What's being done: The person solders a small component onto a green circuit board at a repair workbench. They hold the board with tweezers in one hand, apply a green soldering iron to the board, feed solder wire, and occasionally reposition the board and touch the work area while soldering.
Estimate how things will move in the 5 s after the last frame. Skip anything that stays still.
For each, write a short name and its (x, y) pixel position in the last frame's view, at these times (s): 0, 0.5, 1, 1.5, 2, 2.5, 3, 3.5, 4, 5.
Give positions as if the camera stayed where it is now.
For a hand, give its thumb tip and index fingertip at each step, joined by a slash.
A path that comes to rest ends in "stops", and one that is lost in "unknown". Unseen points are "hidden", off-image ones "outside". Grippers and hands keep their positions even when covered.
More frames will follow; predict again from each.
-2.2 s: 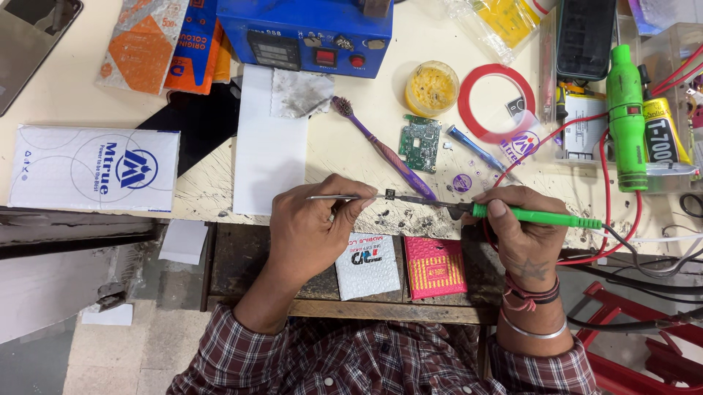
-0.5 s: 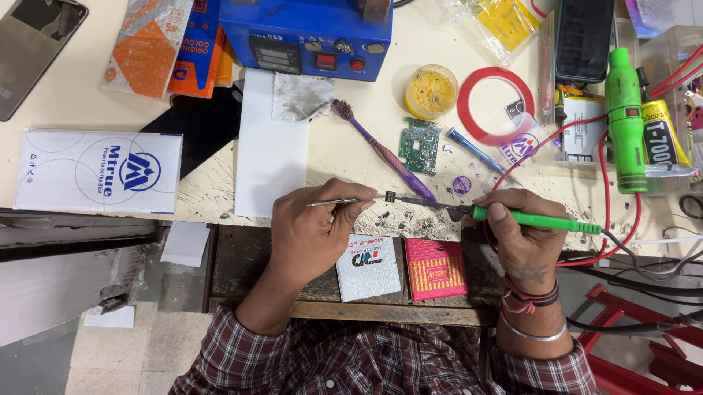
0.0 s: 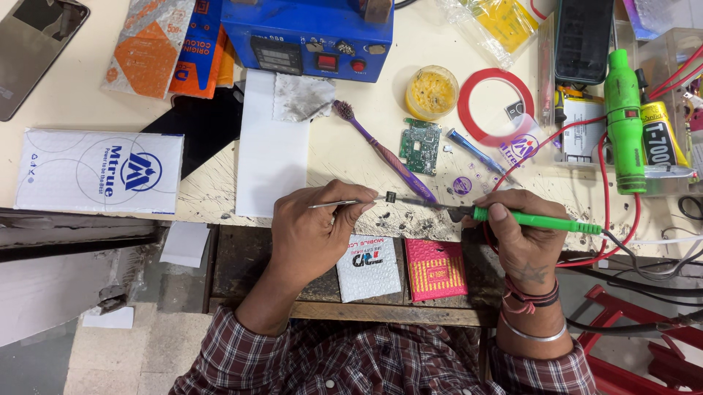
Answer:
metal tweezers: (347, 202) (345, 201) (344, 202) (344, 202) (345, 202) (344, 236) (322, 193) (298, 173) (314, 163) (327, 191)
left hand: (371, 201)/(366, 196) (371, 200)/(365, 195) (369, 201)/(364, 196) (369, 201)/(365, 197) (370, 201)/(364, 196) (353, 188)/(355, 175) (295, 200)/(317, 154) (301, 197)/(414, 238) (284, 179)/(299, 153) (334, 203)/(330, 193)

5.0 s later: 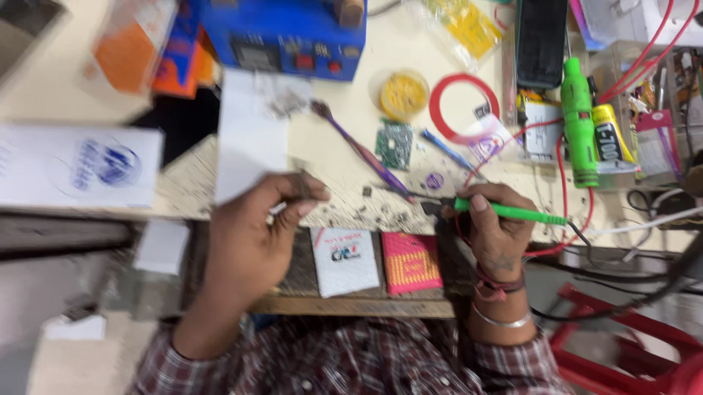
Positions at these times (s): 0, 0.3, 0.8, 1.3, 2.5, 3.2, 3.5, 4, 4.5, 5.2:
green soldering iron: (481, 207) (478, 213) (474, 218) (471, 217) (469, 211) stops
metal tweezers: (304, 187) (316, 180) (329, 182) (324, 183) stops
left hand: (312, 199)/(308, 188) (341, 192)/(336, 181) (353, 188)/(342, 182) (349, 190)/(338, 188) stops
right hand: (476, 196)/(464, 195) (472, 203)/(462, 202) (467, 206)/(458, 206) (463, 206)/(455, 206) (461, 201)/(453, 202) stops

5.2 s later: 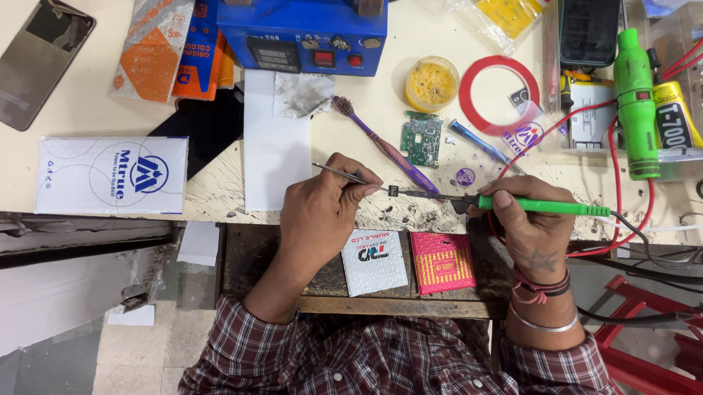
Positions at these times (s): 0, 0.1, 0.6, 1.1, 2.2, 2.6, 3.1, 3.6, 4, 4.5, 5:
left hand: (376, 182)/(362, 180) (375, 181)/(363, 177) (375, 182)/(362, 180) (375, 181)/(361, 177) (378, 192)/(367, 196) (374, 185)/(363, 190) (373, 187)/(370, 190) (375, 184)/(363, 194) (376, 187)/(362, 194) (377, 186)/(367, 196) (375, 187)/(362, 192)

